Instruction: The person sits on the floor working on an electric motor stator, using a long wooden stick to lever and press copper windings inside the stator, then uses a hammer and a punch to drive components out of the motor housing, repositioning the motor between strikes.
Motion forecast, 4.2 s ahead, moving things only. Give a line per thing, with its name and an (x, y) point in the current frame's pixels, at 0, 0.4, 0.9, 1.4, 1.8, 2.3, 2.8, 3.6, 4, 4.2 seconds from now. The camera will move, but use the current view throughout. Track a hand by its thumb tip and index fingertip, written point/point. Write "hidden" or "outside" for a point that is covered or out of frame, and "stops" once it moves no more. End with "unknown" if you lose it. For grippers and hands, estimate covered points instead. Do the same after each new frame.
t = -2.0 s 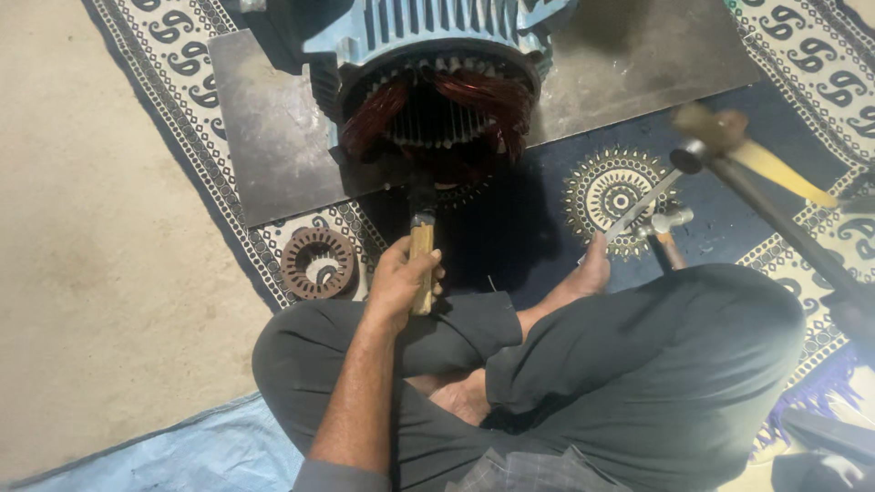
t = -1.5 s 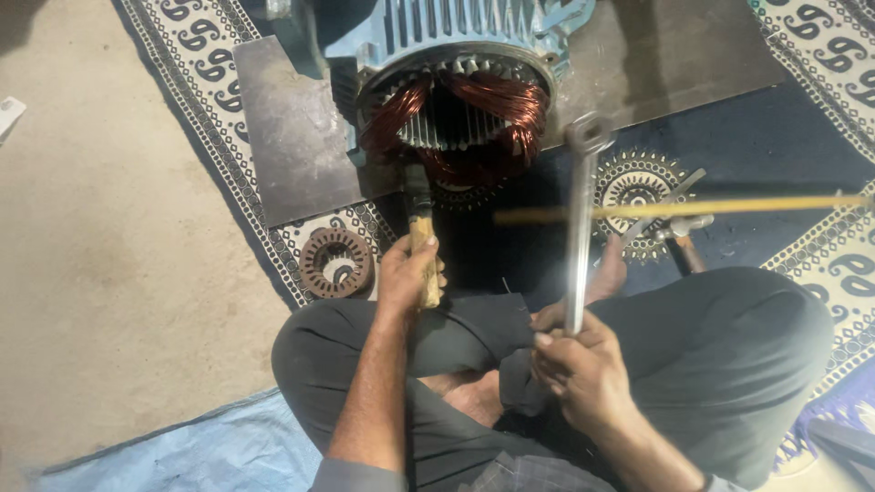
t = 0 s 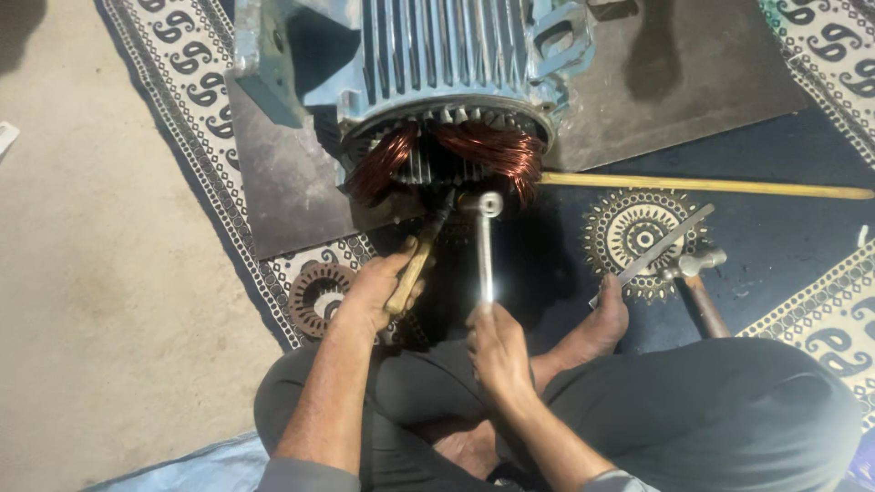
wooden-handled chisel blade: (422, 251) (422, 253) (421, 254) (427, 255) (420, 248) (423, 238) (419, 233) (405, 228) (405, 231) (399, 232)
steel socket wrench: (485, 253) (449, 259) (486, 267) (490, 268) (473, 259) (570, 305) (588, 319) (501, 264) (484, 248) (614, 320)
left hand: (411, 247)/(431, 262) (416, 252)/(428, 267) (413, 251)/(427, 262) (418, 252)/(426, 274) (430, 270)/(419, 271) (419, 266)/(405, 268) (410, 261)/(395, 272) (389, 249)/(370, 249) (396, 248)/(376, 250) (389, 255)/(369, 259)
right hand: (486, 308)/(473, 329) (469, 319)/(457, 344) (493, 318)/(479, 336) (502, 324)/(482, 339) (492, 308)/(478, 324) (511, 287)/(502, 287) (510, 282)/(501, 287) (502, 291)/(502, 289) (495, 287)/(498, 288) (531, 289)/(529, 285)

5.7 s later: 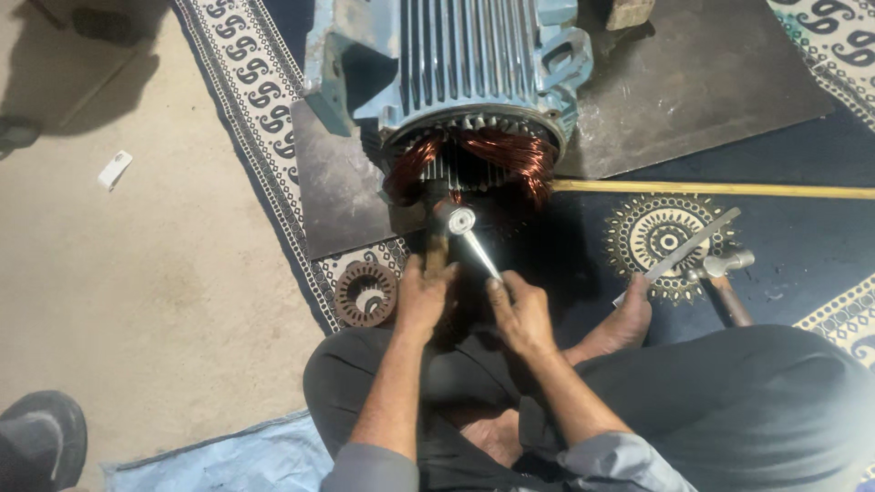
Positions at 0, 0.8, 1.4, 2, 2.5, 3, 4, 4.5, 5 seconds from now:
wooden-handled chisel blade: (436, 239) (431, 249) (474, 260) (497, 267) (520, 237) (516, 234) (523, 247) (504, 242) (490, 235)
steel socket wrench: (477, 250) (498, 278) (550, 285) stops
ball-peen hammer: (727, 292) (727, 292) (727, 292) (803, 278) (820, 215) (702, 199) (584, 216) (651, 235) (631, 226)
left hand: (451, 271)/(433, 257) (434, 250)/(437, 269) (485, 277)/(478, 282) (508, 291)/(503, 293) (514, 233)/(527, 248) (512, 231)/(520, 242) (514, 238)/(529, 252) (518, 263)/(522, 265) (520, 233)/(517, 254)
right hand: (487, 284)/(490, 289) (508, 293)/(527, 294) (765, 334)/(776, 319) (818, 332)/(832, 326) (694, 280)/(677, 294) (607, 252)/(619, 255) (551, 285)/(569, 277) (577, 250)/(596, 241) (562, 263)/(589, 261)

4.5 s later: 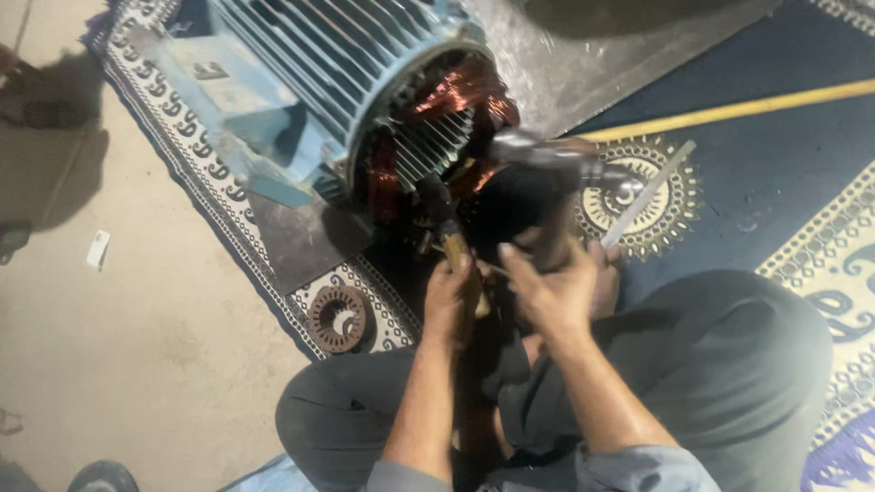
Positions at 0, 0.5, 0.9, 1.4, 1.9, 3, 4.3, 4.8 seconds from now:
wooden-handled chisel blade: (451, 239) (439, 233) (442, 223) (453, 219) (433, 226) (457, 223) (430, 242) (446, 259)
ball-peen hammer: (556, 219) (539, 212) (523, 198) (508, 209) (472, 217) (587, 214) (575, 206) (510, 232)
left hand: (468, 258)/(476, 258) (469, 224)/(472, 245) (486, 216)/(489, 233) (488, 237)/(509, 247) (490, 253)/(484, 259) (516, 242)/(521, 258) (472, 246)/(471, 257) (462, 285)/(471, 272)
right hand: (508, 239)/(526, 225) (494, 257)/(526, 247) (492, 267)/(522, 231) (486, 272)/(512, 246) (454, 279)/(480, 256) (512, 307)/(536, 253) (505, 288)/(517, 248) (477, 296)/(487, 257)

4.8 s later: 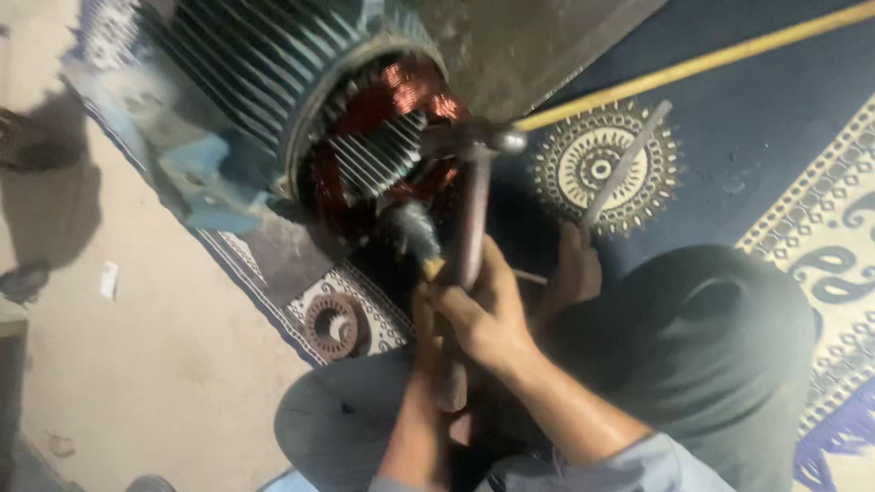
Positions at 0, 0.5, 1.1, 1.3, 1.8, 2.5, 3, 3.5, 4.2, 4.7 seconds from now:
wooden-handled chisel blade: (427, 253) (438, 258) (451, 264) (441, 228) (433, 214) (407, 285) (73, 172) (135, 175) (226, 226) (267, 253)
ball-peen hammer: (469, 225) (498, 235) (543, 203) (529, 227) (493, 206) (466, 205) (212, 47) (312, 171) (329, 167) (325, 168)
left hand: (444, 277)/(453, 262) (494, 291)/(489, 277) (458, 277)/(464, 281) (440, 242)/(450, 255) (433, 234)/(431, 245) (404, 312)/(412, 299) (73, 230)/(88, 223) (85, 201)/(117, 198) (200, 224)/(217, 245) (239, 242)/(260, 258)
right hand: (444, 293)/(451, 252) (458, 300)/(466, 262) (493, 252)/(505, 226) (475, 271)/(488, 245) (468, 254)/(478, 245) (443, 256)/(462, 250) (287, 126)/(245, 27) (370, 221)/(359, 158) (385, 224)/(377, 164) (383, 229)/(375, 168)

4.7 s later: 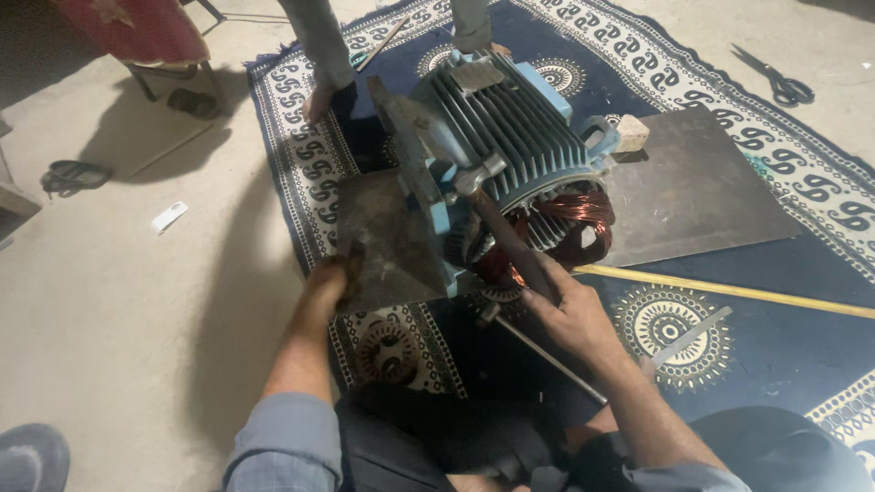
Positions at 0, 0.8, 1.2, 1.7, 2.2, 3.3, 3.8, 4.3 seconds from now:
wooden-handled chisel blade: (353, 271) (327, 205) (362, 193) stops
long yellow wooden stick: (725, 290) (725, 290) (725, 290) (725, 290) (725, 290) (725, 290) (719, 290) (712, 343)
ball-peen hammer: (506, 232) (508, 237) (507, 237) (524, 256) (425, 317) (380, 342) (371, 327) (404, 328)
left hand: (358, 249)/(359, 271) (327, 208)/(278, 207) (376, 297)/(350, 279) (420, 342)/(412, 329) (427, 334)/(437, 324) (382, 319)/(386, 331) (379, 309)/(360, 322) (404, 302)/(378, 284)
right hand: (528, 295)/(539, 251) (525, 297)/(536, 253) (523, 298)/(535, 254) (524, 326)/(542, 293) (451, 375)/(461, 346) (468, 402)/(472, 382) (638, 297)/(646, 274) (673, 334)/(673, 331)

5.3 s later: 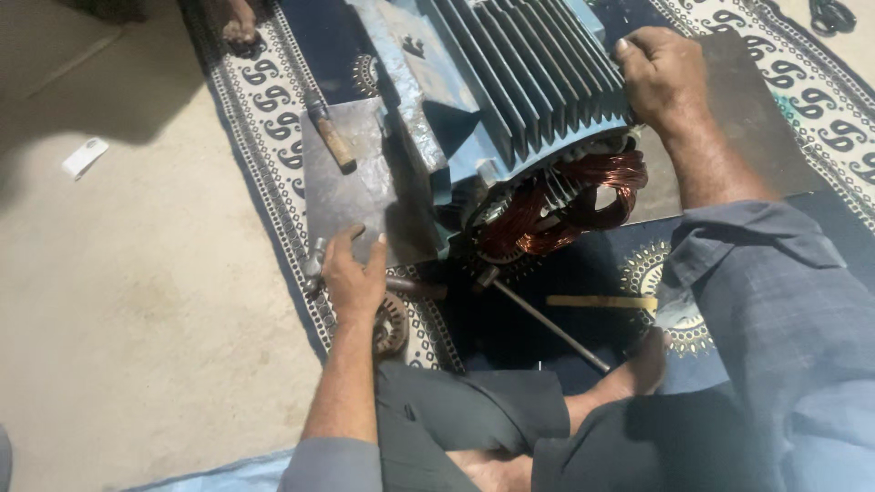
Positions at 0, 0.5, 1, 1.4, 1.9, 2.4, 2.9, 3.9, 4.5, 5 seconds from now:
blue electric motor stator: (517, 102) (508, 105) (520, 112) (513, 108) (513, 105) (525, 108) (502, 120) (539, 118) (533, 128) (536, 140)
left hand: (381, 242)/(361, 228) (394, 270)/(373, 256) (406, 277)/(383, 261) (404, 280)/(381, 263) (396, 272)/(378, 258) (408, 273)/(384, 252) (405, 271)/(381, 256) (406, 264)/(387, 249) (484, 143)/(426, 106) (485, 114)/(425, 83)
right hand: (624, 46)/(623, 46) (626, 57)/(624, 50) (639, 55)/(629, 53) (629, 73)/(623, 68) (626, 114)/(624, 96) (588, 162)/(602, 150) (683, 67)/(679, 61) (604, 235)/(631, 224) (637, 206)/(618, 195) (603, 237)/(601, 224)

